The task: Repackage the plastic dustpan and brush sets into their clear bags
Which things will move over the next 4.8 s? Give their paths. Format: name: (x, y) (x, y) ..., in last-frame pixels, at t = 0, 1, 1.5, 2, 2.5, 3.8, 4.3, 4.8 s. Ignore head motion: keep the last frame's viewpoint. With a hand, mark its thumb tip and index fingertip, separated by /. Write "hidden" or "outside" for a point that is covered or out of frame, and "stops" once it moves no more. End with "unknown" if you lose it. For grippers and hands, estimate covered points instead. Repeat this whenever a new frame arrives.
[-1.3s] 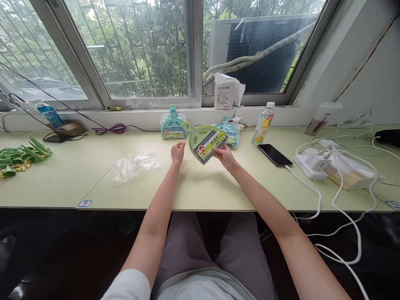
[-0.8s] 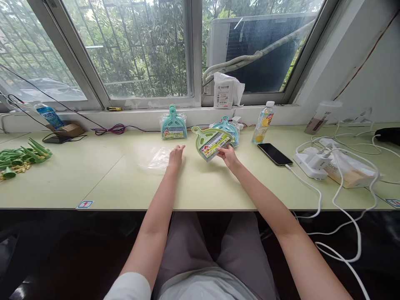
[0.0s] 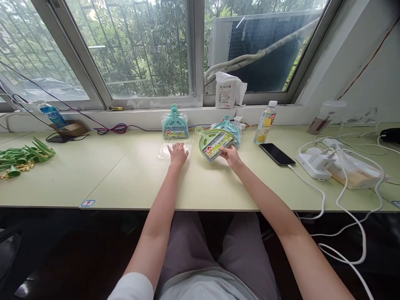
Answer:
green dustpan and brush set: (214, 143) (206, 149) (206, 150) (207, 146) (208, 140) (210, 137) (212, 137) (216, 137)
clear plastic bag: (173, 152) (173, 152) (177, 139) (182, 135) (191, 119) (205, 126) (210, 130) (215, 134)
left hand: (186, 152)/(186, 147) (179, 154)/(183, 153) (176, 143)/(179, 141) (182, 142)/(185, 140) (192, 138)/(176, 129) (208, 148)/(204, 137) (207, 145)/(200, 136) (212, 147)/(203, 136)
right hand: (220, 148)/(224, 140) (216, 152)/(216, 146) (214, 153)/(215, 147) (214, 150)/(216, 145) (213, 147)/(217, 143) (215, 146)/(220, 141) (217, 145)/(223, 140) (223, 142)/(225, 142)

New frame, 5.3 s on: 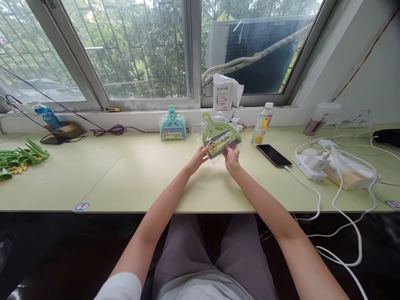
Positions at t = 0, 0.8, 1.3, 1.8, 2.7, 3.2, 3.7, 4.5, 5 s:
green dustpan and brush set: (220, 137) (211, 140) (193, 141) (203, 149) (206, 148) (216, 140) (205, 140) (222, 133) (223, 134)
clear plastic bag: (217, 137) (210, 140) (195, 143) (203, 149) (206, 150) (215, 141) (205, 141) (222, 133) (223, 134)
left hand: (208, 147)/(211, 146) (207, 149)/(204, 143) (189, 147)/(190, 143) (198, 155)/(201, 154) (201, 155)/(202, 154) (208, 153)/(196, 139) (195, 149)/(192, 149) (211, 136)/(209, 132) (216, 134)/(212, 131)
right hand: (224, 143)/(227, 142) (217, 145)/(219, 143) (221, 145)/(220, 137) (217, 147)/(217, 149) (218, 148)/(218, 146) (226, 142)/(233, 138) (216, 148)/(221, 140) (230, 139)/(238, 132) (228, 136)/(230, 133)

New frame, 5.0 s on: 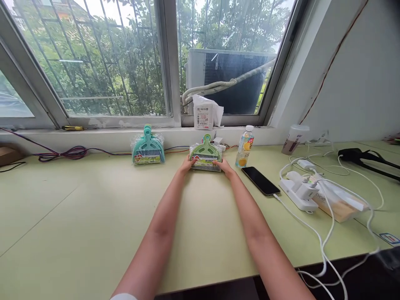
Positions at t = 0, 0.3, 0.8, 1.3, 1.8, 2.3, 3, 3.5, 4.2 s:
green dustpan and brush set: (206, 156) (205, 162) (197, 148) (194, 145) (196, 146) (194, 149) (195, 149) (195, 144) (194, 145)
clear plastic bag: (206, 156) (205, 162) (197, 150) (194, 146) (196, 147) (194, 149) (195, 150) (195, 145) (194, 146)
left hand: (199, 157)/(195, 153) (196, 166)/(191, 162) (188, 155)/(182, 146) (186, 149)/(182, 146) (188, 149)/(187, 145) (184, 153)/(176, 147) (184, 158)/(175, 150) (186, 153)/(182, 148) (182, 151)/(178, 146)
right hand: (212, 159)/(214, 154) (213, 169)/(215, 162) (204, 155)/(212, 144) (203, 149)/(210, 144) (203, 149)/(210, 143) (210, 153)/(219, 147) (206, 157)/(211, 151) (206, 152)/(209, 148) (203, 151)/(211, 146)

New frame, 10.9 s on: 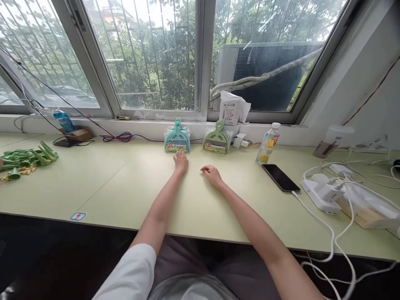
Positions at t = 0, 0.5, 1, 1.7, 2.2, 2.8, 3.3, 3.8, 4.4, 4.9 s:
teal dustpan: (177, 139) (180, 148) (204, 163) (197, 158) (205, 157) (213, 158) (204, 162) (203, 166) (210, 174) (206, 174)
teal brush with blue bristles: (177, 140) (180, 148) (205, 163) (197, 159) (205, 158) (213, 158) (204, 163) (203, 169) (211, 175) (237, 164)
colorful paper label card: (176, 148) (180, 157) (210, 170) (199, 164) (209, 165) (216, 164) (207, 166) (236, 164) (239, 167) (239, 167)
clear plastic bag: (177, 139) (180, 149) (204, 164) (197, 160) (203, 160) (164, 144) (159, 160) stops
left hand: (185, 159)/(185, 152) (184, 158)/(188, 160) (207, 165)/(209, 162) (189, 158)/(189, 158) (193, 161)/(196, 164) (154, 157)/(163, 154) (194, 158)/(196, 159) (192, 158)/(197, 160) (203, 161)/(208, 167) (196, 160)/(198, 165)
right hand: (205, 170)/(200, 171) (207, 167)/(203, 165) (214, 166)/(214, 166) (205, 166)/(205, 171) (212, 163)/(216, 163) (220, 163)/(223, 161) (213, 164)/(214, 163) (244, 157)/(236, 164) (210, 164)/(212, 168) (230, 154)/(224, 165)

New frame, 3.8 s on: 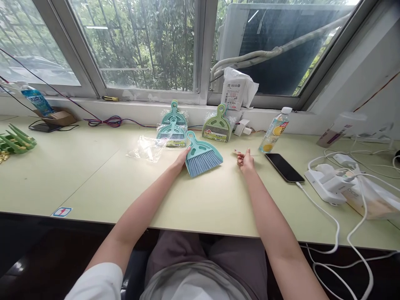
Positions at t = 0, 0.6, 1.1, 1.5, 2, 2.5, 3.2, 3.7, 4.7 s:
teal dustpan: (202, 156) (209, 165) (206, 164) (192, 160) (197, 165) (210, 172) (214, 173) (215, 173) (200, 152)
teal brush with blue bristles: (202, 158) (211, 166) (240, 154) (226, 168) (231, 171) (224, 167) (218, 176) (218, 175) (201, 154)
colorful paper label card: (241, 154) (255, 160) (255, 160) (255, 160) (255, 160) (255, 160) (255, 160) (255, 160) (249, 157)
left hand: (190, 147)/(195, 149) (203, 151)/(208, 157) (194, 150)/(197, 155) (179, 150)/(181, 152) (185, 153)/(183, 158) (200, 158)/(199, 166) (197, 160)/(204, 158) (197, 164)/(202, 165) (196, 153)/(194, 146)
right hand: (247, 146)/(238, 154) (211, 154)/(212, 158) (233, 143)/(225, 155) (231, 155)/(231, 160) (226, 162)/(233, 161) (218, 160)/(220, 159) (209, 165)/(211, 166) (208, 165)/(210, 166) (232, 155)/(233, 154)

